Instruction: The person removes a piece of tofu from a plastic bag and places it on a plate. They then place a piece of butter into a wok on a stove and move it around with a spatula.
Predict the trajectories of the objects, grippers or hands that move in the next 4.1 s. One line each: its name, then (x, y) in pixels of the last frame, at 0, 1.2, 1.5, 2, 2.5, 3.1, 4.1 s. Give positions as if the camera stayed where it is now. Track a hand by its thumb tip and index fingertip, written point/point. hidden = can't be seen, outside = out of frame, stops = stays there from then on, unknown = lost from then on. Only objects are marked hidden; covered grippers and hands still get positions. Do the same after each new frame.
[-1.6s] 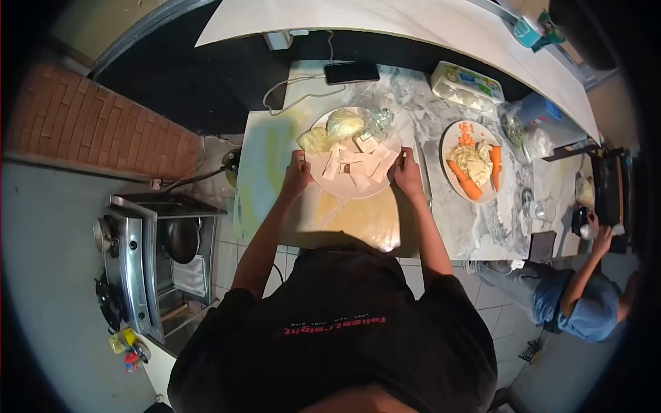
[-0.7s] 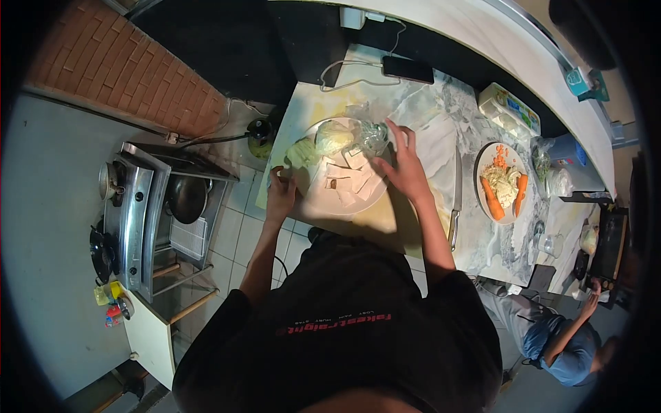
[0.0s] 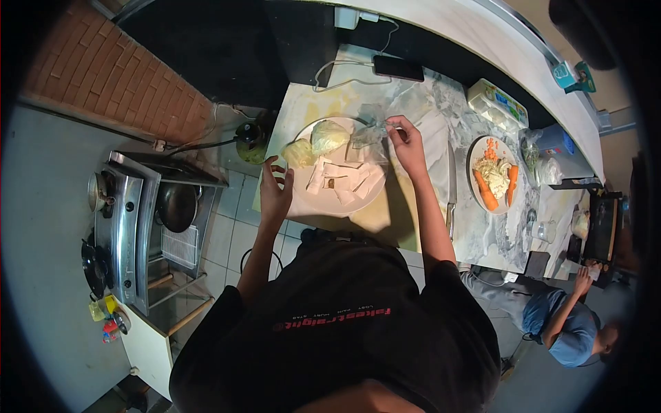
clear plastic bag of tofu: (369, 138) (389, 112) (389, 113) (390, 112) (366, 123) (374, 133) (377, 136)
round cabbage wedge: (329, 136) (329, 136) (329, 136) (329, 136) (329, 136) (329, 136) (328, 118)
small leafy cabbage chunk: (299, 153) (299, 153) (299, 153) (299, 153) (299, 153) (303, 152) (301, 136)
left hand: (291, 171)/(276, 158) (369, 140)/(361, 122) (369, 140)/(362, 121) (352, 139)/(344, 115) (293, 159)/(281, 145) (307, 170)/(296, 140) (298, 174)/(288, 159)
right hand: (388, 128)/(386, 124) (429, 88)/(422, 82) (430, 86)/(425, 78) (412, 95)/(409, 89) (388, 131)/(383, 125) (374, 147)/(372, 123) (337, 134)/(332, 110)

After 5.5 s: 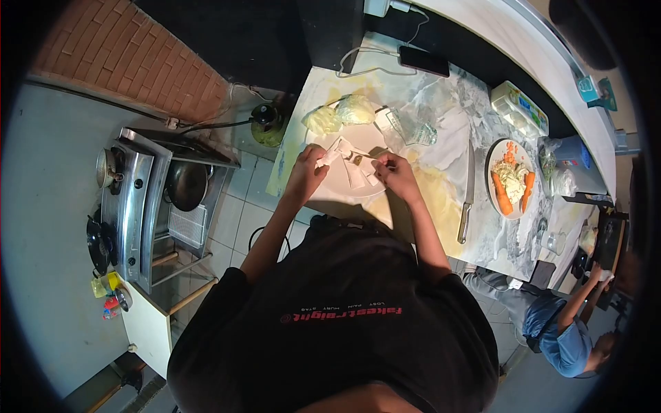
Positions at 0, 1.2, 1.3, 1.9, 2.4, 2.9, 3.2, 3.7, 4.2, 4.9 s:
pale slice with brown filling: (362, 162) (379, 159) stops
left hand: (325, 168)/(324, 154) (313, 171)/(313, 162) (314, 173)/(313, 164) (316, 168)/(314, 163) (320, 176)/(317, 167) (315, 174)/(315, 171) (315, 170)/(315, 167) (323, 170)/(320, 158) (320, 167)/(328, 152) (326, 165)/(328, 157)

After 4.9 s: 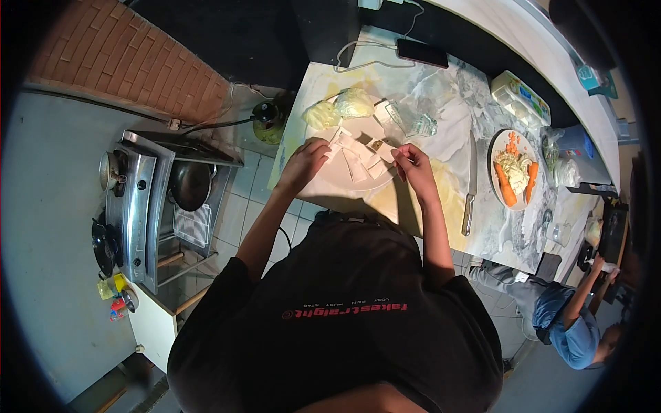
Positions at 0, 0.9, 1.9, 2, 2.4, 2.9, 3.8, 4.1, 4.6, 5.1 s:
pale slice with brown filling: (382, 149) hidden (369, 150) (368, 149) (368, 150) (338, 151) (191, 291) (180, 325) (184, 343) (200, 337)
left hand: (326, 159)/(328, 151) (319, 154)/(317, 147) (327, 162)/(321, 152) (328, 163)/(322, 153) (320, 153)/(315, 148) (296, 178)/(300, 174) (221, 316)/(224, 311) (209, 339)/(212, 334) (209, 345)/(212, 340) (207, 348)/(210, 343)

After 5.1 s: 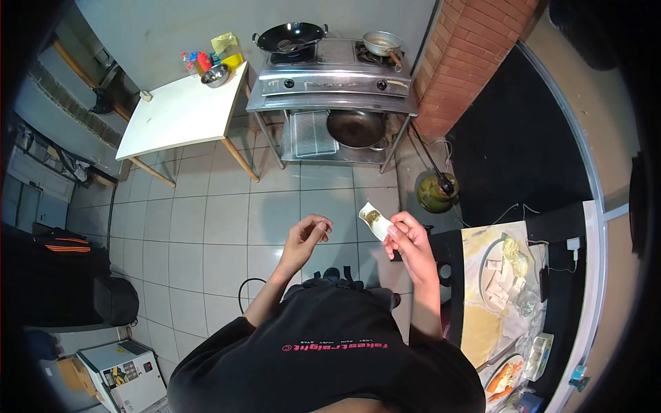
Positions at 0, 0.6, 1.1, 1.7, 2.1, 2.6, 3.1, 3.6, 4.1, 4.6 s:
pale slice with brown filling: (376, 221) (311, 122) (294, 17) (284, 22) (264, 14) stops
slotted metal spatula: (288, 44) (288, 44) (288, 44) (288, 44) (288, 44) (287, 44) (280, 38) (297, 25) (287, 26) (288, 29)
left hand: (324, 223)/(330, 225) (289, 187)/(295, 189) (253, 98)/(258, 100) (230, 65)/(234, 66) (230, 58)/(234, 59) stops
right hand: (391, 226)/(389, 226) (354, 164)/(357, 166) (326, 51)/(327, 51) (309, 34)/(310, 35) (305, 39)/(306, 37) (307, 45)/(309, 41) (300, 32)/(301, 27) (318, 20)/(315, 16) (308, 25)/(306, 19) (306, 21)/(307, 22)

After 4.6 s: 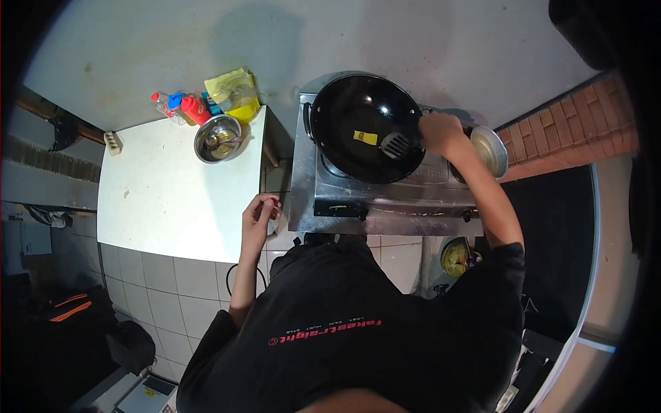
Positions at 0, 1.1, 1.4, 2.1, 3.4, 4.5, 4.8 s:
slotted metal spatula: (396, 145) (383, 154) (381, 152) (367, 130) (366, 137) stops
left hand: (271, 200)/(279, 200) (276, 200)/(284, 198) (275, 201)/(283, 200) (286, 197)/(294, 197) (293, 191)/(309, 223) (409, 296)/(415, 305) (416, 308)/(420, 312)
right hand: (431, 138)/(427, 133) (419, 150)/(416, 145) (419, 153)/(417, 150) (398, 153)/(399, 146) (434, 176)/(434, 180) (442, 307)/(430, 310) (437, 322)/(428, 324)

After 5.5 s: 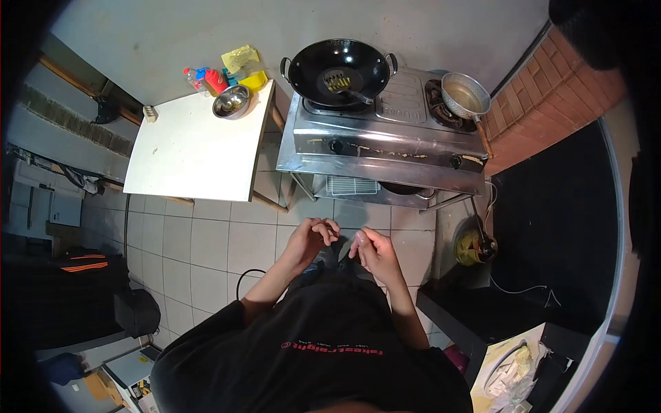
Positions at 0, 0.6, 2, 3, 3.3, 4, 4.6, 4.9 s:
slotted metal spatula: (339, 85) (339, 85) (339, 85) (338, 83) (337, 81) (332, 78) (356, 61) (356, 80)
left hand: (318, 218)/(325, 244) (325, 215)/(332, 240) (299, 145)/(292, 130) (304, 151)/(295, 127) stops
right hand: (358, 235)/(352, 246) (383, 233)/(369, 239) (374, 101)/(379, 104) (361, 95)/(370, 92) (357, 87)/(362, 76) (352, 53)/(355, 58) (363, 28)/(369, 33) (353, 37)/(362, 43)

